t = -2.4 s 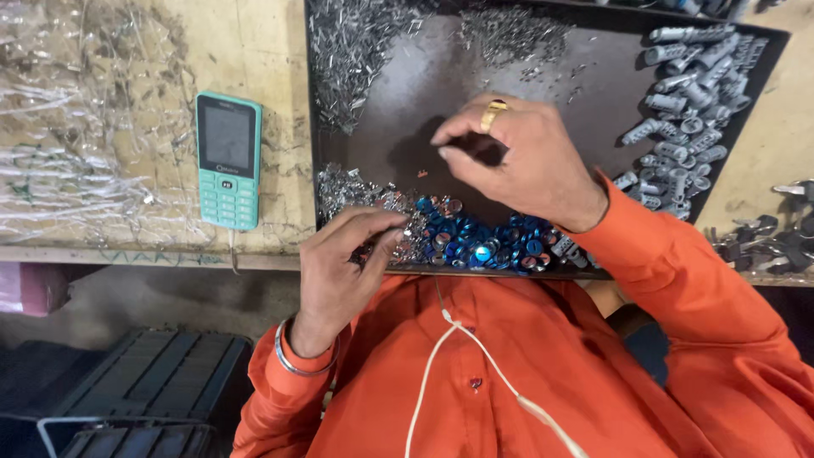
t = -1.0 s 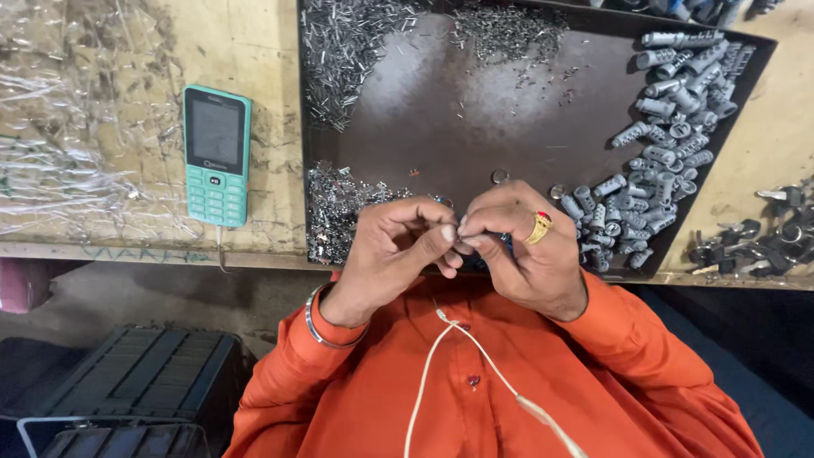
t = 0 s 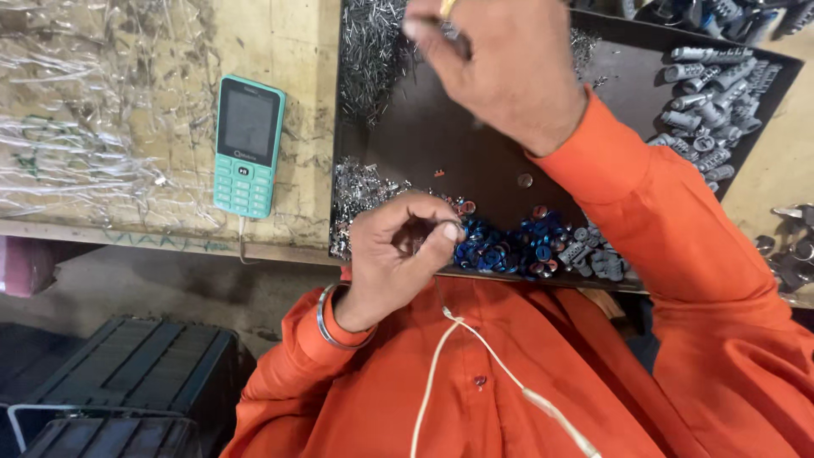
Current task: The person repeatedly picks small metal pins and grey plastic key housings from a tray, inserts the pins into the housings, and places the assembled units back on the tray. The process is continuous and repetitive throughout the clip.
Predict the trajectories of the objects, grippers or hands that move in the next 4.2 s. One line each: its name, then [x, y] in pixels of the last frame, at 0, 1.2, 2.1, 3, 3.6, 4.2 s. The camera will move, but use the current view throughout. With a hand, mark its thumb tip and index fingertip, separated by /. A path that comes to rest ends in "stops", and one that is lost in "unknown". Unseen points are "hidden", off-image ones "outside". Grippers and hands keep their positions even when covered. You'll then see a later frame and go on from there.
grey lock cylinder: hidden hidden hidden [546, 225] [451, 215] [500, 241]
left hand: [444, 229]/[444, 223] [467, 263]/[463, 260] [502, 254]/[498, 254] [527, 243]/[525, 224] [452, 215]/[456, 197] [494, 241]/[504, 224]
right hand: [414, 26]/[418, 15] [489, 277]/[497, 261] [552, 226]/[545, 209] [545, 238]/[548, 234] [547, 203]/[563, 194] [532, 253]/[533, 240]

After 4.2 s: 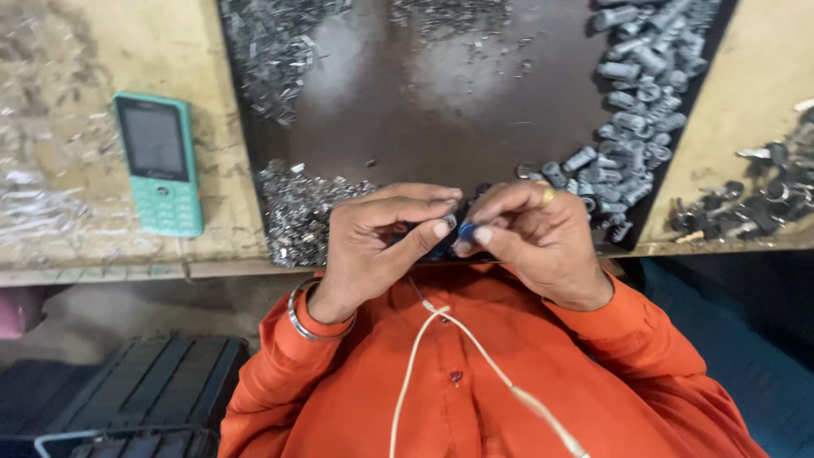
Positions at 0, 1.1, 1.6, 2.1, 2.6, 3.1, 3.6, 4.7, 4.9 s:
grey lock cylinder: [446, 224] [454, 232] [435, 235] [488, 238] hidden hidden hidden hidden hidden
blue metal cap: [467, 232] [464, 223] [441, 229] [506, 234] [709, 82] stops
black-headed key: hidden hidden [467, 233] [522, 239] [723, 65] stops
left hand: [441, 225]/[447, 206] [468, 247]/[467, 220] [456, 239]/[441, 215] [517, 266]/[509, 196] [537, 337]/[537, 307] [384, 215]/[379, 207] [378, 235]/[373, 226] [395, 229]/[406, 235] [407, 227]/[414, 233]
right hand: [486, 231]/[484, 218] outside [490, 230]/[463, 218] [531, 217]/[542, 208] [356, 207]/[350, 180] [425, 154]/[414, 147] [360, 150]/[350, 145] [418, 229]/[419, 229] [426, 221]/[426, 221]

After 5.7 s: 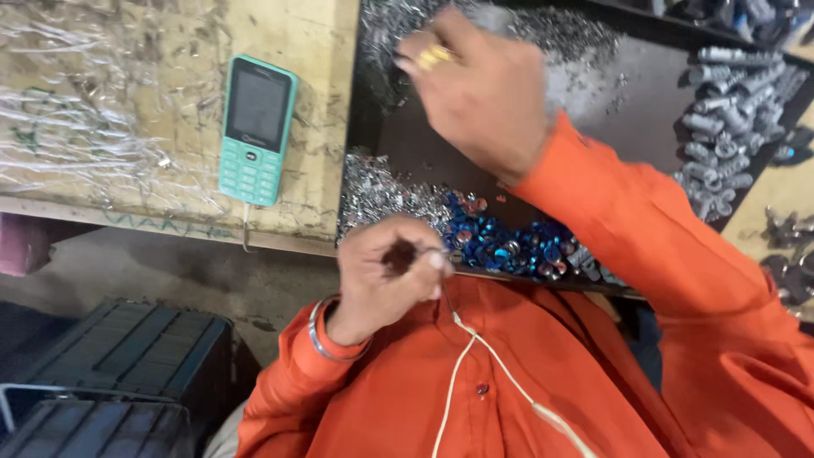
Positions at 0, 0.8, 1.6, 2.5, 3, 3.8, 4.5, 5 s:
grey lock cylinder: hidden hidden hidden hidden [502, 268] [487, 242] [499, 249] [485, 259]
blue metal cap: hidden hidden hidden hidden hidden hidden [511, 248] [499, 262]
black-headed key: [800, 142] [800, 142] [800, 142] [800, 142] [800, 142] [800, 142] [800, 142] [766, 198]
left hand: [441, 249]/[437, 252] [442, 217]/[442, 216] [469, 240]/[454, 242] [492, 254]/[485, 251] [486, 272]/[477, 264] [476, 243]/[475, 221] [503, 258]/[513, 235] [497, 267]/[506, 246]
right hand: [408, 55]/[401, 47] [475, 167]/[478, 161] [484, 243]/[488, 233] [620, 155]/[617, 131] [514, 274]/[515, 261] [495, 233]/[492, 223] [530, 267]/[541, 262] [736, 205]/[765, 190]

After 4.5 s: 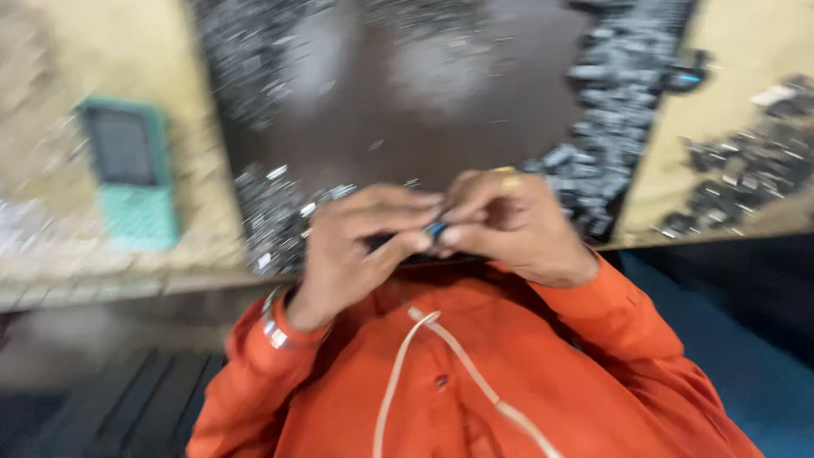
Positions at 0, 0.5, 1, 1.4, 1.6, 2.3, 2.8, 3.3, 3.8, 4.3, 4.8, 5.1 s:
grey lock cylinder: [422, 234] [407, 248] [412, 232] [404, 233] [392, 237] hidden hidden hidden hidden hidden hidden hidden
blue metal cap: [435, 230] [422, 247] [426, 228] [416, 228] [412, 227] hidden hidden hidden hidden hidden hidden hidden
black-headed key: [696, 64] [687, 124] hidden hidden hidden hidden hidden hidden hidden hidden hidden hidden
left hand: [429, 242]/[432, 217] [422, 253]/[424, 230] [425, 233]/[420, 210] [421, 235]/[407, 211] [427, 252]/[384, 196] [342, 233]/[323, 214] [351, 230]/[342, 219] [348, 232]/[334, 208] [355, 229]/[356, 213] [365, 221]/[374, 217] [387, 233]/[397, 231] [363, 223]/[370, 226]
right hand: [460, 245]/[468, 238] [662, 136]/[685, 116] [756, 75]/[776, 53] [445, 222]/[433, 213] [395, 215]/[410, 198] [385, 218]/[372, 213] [408, 109]/[405, 98] [402, 205]/[387, 194] [410, 168]/[402, 152] [406, 218]/[399, 215] [422, 229]/[414, 226] [317, 134]/[290, 92]

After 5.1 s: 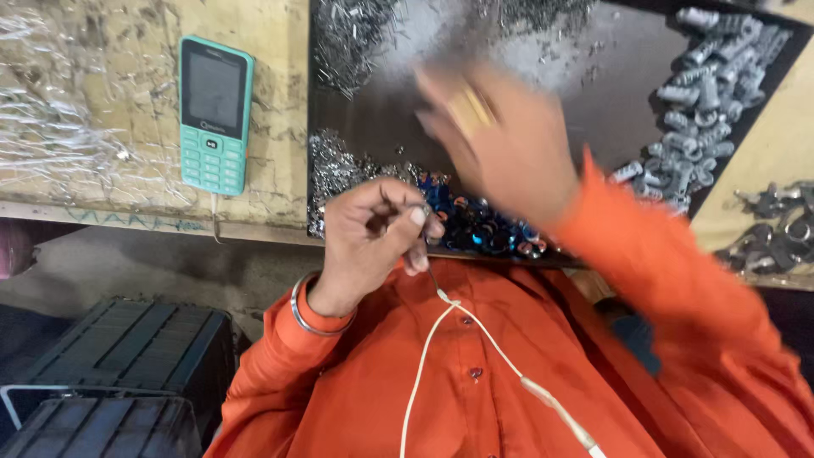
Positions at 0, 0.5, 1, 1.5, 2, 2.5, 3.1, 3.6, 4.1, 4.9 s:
grey lock cylinder: hidden hidden hidden hidden hidden [492, 233] [498, 237] [503, 244] [506, 253] [473, 217]
left hand: [419, 209]/[425, 213] [407, 204]/[405, 200] [434, 205]/[433, 203] [445, 228]/[429, 230] [480, 226]/[473, 222] [481, 242]/[466, 238] [481, 245]/[470, 242] [482, 259]/[471, 257] [483, 265]/[470, 261] [465, 220]/[457, 211]
right hand: [405, 112]/[392, 67] [415, 96]/[408, 82] [457, 212]/[461, 199] [459, 222]/[459, 208] [574, 165]/[569, 146] [501, 238]/[496, 222] [520, 236]/[510, 230] [515, 254]/[497, 234] [518, 262]/[503, 242] [481, 232]/[482, 214]

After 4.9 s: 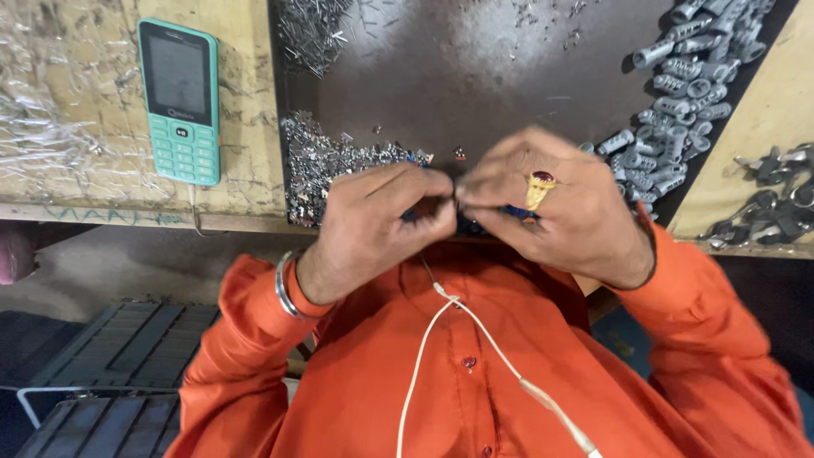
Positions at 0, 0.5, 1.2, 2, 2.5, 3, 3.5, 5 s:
grey lock cylinder: [457, 195] [393, 199] [471, 201] [483, 214] [468, 202] [517, 215] hidden hidden
blue metal cap: hidden hidden [483, 202] [496, 214] [478, 201] [534, 215] hidden hidden
black-headed key: hidden hidden hidden [558, 207] [511, 209] [556, 223] [747, 96] [747, 96]
left hand: [450, 199]/[440, 189] [393, 214]/[390, 188] [467, 215]/[474, 191] [502, 224]/[499, 191] [483, 208]/[480, 183] [549, 242]/[540, 170] [547, 319]/[574, 294] [417, 206]/[419, 198]
right hand: [464, 210]/[464, 190] [469, 194]/[442, 180] [501, 211]/[504, 201] [599, 193]/[574, 191] [510, 215]/[504, 189] [558, 213]/[566, 213] [389, 158]/[386, 144] [467, 178]/[465, 164]

